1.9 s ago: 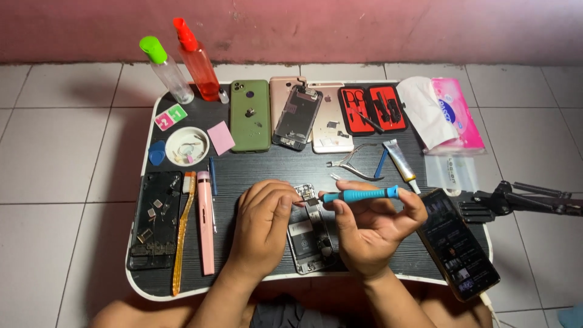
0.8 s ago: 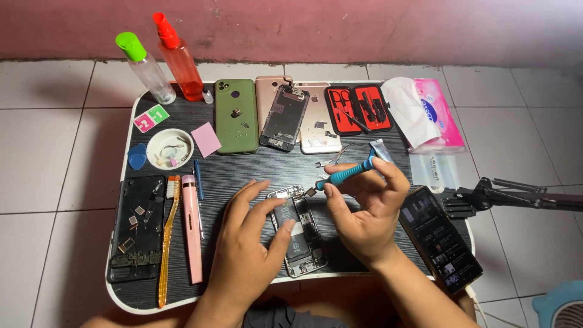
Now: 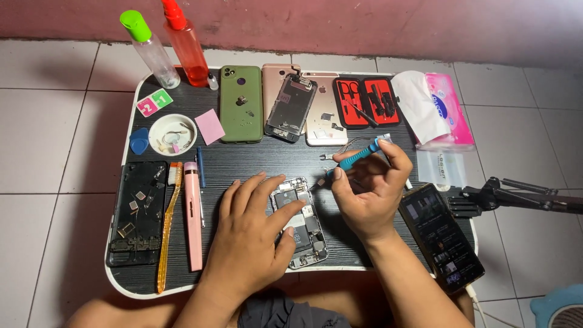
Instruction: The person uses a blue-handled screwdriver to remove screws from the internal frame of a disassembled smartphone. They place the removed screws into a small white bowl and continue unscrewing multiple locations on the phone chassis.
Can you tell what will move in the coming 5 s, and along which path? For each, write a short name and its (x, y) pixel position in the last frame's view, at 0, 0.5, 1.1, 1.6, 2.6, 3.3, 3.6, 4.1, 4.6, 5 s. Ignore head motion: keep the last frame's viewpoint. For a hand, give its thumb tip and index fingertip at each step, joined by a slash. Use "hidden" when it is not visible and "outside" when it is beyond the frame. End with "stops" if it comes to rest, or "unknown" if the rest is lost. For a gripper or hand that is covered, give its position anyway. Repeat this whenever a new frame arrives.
blue-handled screwdriver: (351, 160) (351, 161) (362, 163) (362, 199) (345, 205) (327, 207) (323, 206) (325, 206) (327, 206) (350, 198)
left hand: (290, 233)/(304, 203) (297, 230)/(305, 206) (297, 239)/(307, 218) (320, 261)/(310, 218) (315, 269)/(309, 218) (310, 270)/(304, 221) (310, 270)/(306, 220) (311, 267)/(306, 222) (304, 267)/(305, 223) (304, 272)/(307, 226)
right hand: (338, 172)/(377, 146) (341, 169)/(380, 144) (352, 170)/(397, 148) (349, 208)/(393, 195) (335, 215)/(369, 204) (326, 215)/(350, 204) (321, 211)/(344, 198) (319, 214)/(347, 204) (328, 220)/(346, 192) (315, 220)/(344, 203)

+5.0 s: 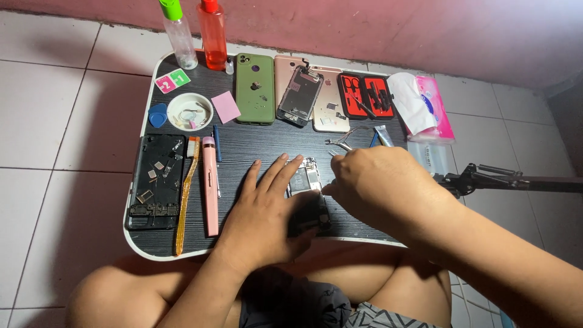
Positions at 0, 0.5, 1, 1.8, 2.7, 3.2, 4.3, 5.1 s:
blue-handled screwdriver: (355, 174) (381, 167) (369, 177) (366, 177) (376, 161) (364, 165) (365, 165) (355, 161)
left hand: (314, 238)/(317, 198) (305, 170)/(284, 139) (252, 121)/(247, 100) (253, 123)/(254, 105) (302, 158)/(297, 156) (316, 171)/(313, 175) (318, 173)/(318, 177) (320, 199)/(292, 186)
right hand: (325, 191)/(351, 177) (385, 171)/(382, 161) (378, 177)/(367, 168) (374, 178)/(365, 168) (381, 165)/(385, 145) (351, 175)/(406, 152) (351, 174)/(404, 152) (344, 171)/(390, 145)

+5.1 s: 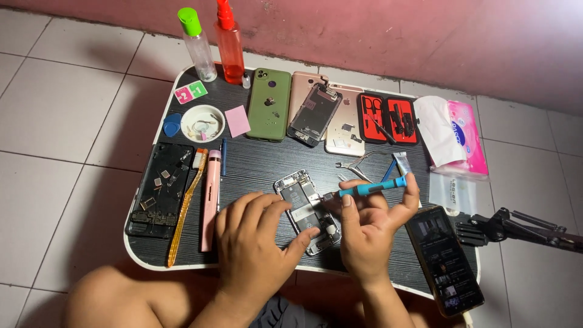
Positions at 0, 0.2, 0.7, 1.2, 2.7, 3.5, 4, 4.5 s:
blue-handled screwdriver: (363, 190) (360, 191) (323, 159) (322, 159) (306, 166) hidden hidden hidden
left hand: (317, 227)/(290, 209) (315, 239)/(289, 208) (311, 236)/(287, 190) (312, 237)/(285, 187) (311, 242)/(280, 191) (313, 244)/(277, 188) stops
right hand: (349, 199)/(403, 177) (348, 203)/(401, 176) (312, 174)/(347, 138) (311, 175)/(344, 140) (303, 182)/(324, 153) (287, 178)/(319, 168) (286, 177)/(313, 172) (305, 169)/(308, 172)

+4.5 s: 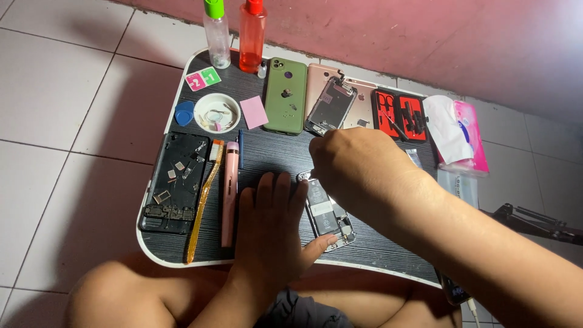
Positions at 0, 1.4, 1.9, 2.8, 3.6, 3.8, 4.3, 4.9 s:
blue-handled screwdriver: hidden (354, 200) (367, 195) (343, 203) (358, 203) (401, 225) (415, 222) (408, 215)
left hand: (333, 240)/(302, 182) (321, 222)/(309, 181) (319, 222)/(304, 183) (319, 225)/(302, 182) (322, 223)/(309, 180) (327, 223)/(315, 181) (392, 236)/(386, 214) (398, 229)/(383, 195)
right hand: (330, 166)/(334, 169) (357, 213)/(358, 201) (365, 203)/(371, 193) (346, 210)/(348, 200) (362, 208)/(358, 199) (390, 214)/(378, 202) (426, 218)/(399, 215) (401, 217)/(387, 211)

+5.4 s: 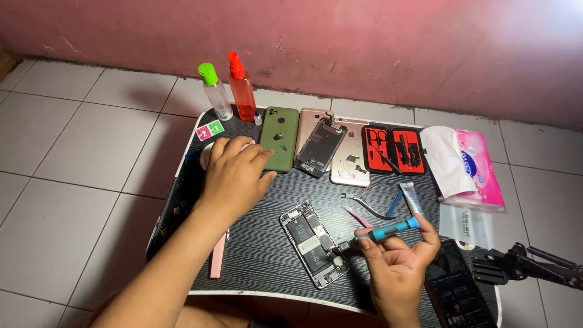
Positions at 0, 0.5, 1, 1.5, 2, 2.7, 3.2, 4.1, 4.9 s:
blue-handled screwdriver: (378, 233) (377, 233) (385, 232) (377, 244) (368, 250) (371, 240) (375, 233) (368, 238) (367, 243)
left hand: (274, 173)/(270, 153) (273, 173)/(273, 156) (298, 183)/(291, 180) (318, 238)/(309, 243) (313, 241)/(303, 244) (318, 241)/(304, 244) (308, 244)/(301, 232) (306, 242)/(303, 246) (314, 249)/(301, 234)
right hand: (365, 243)/(413, 219) (366, 240)/(409, 216) (376, 238)/(423, 218) (364, 248)/(427, 238) (354, 251)/(414, 250) (357, 246)/(417, 235) (365, 237)/(417, 221) (355, 243)/(412, 227) (355, 250)/(415, 238)

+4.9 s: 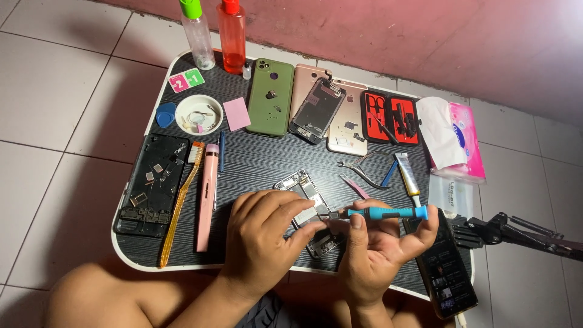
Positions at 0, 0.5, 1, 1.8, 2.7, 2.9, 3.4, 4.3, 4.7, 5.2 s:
blue-handled screwdriver: (375, 213) (383, 210) (396, 204) (391, 218) (389, 219) (399, 214) (379, 211) (379, 210) (393, 207) (401, 204)
left hand: (325, 220)/(312, 204) (315, 228)/(303, 217) (308, 242)/(311, 209) (319, 258)/(325, 217) (320, 255)/(324, 219) (321, 256)/(330, 217) (320, 255)/(333, 228) (320, 256)/(332, 229) (321, 258)/(335, 228) (322, 267)/(332, 235)
right hand: (361, 220)/(426, 209) (374, 216)/(428, 198) (383, 210)/(442, 194) (378, 223)/(431, 211) (375, 223)/(429, 217) (388, 217)/(444, 210) (365, 217)/(414, 202) (367, 217)/(417, 202) (383, 211)/(440, 199) (391, 208)/(443, 198)

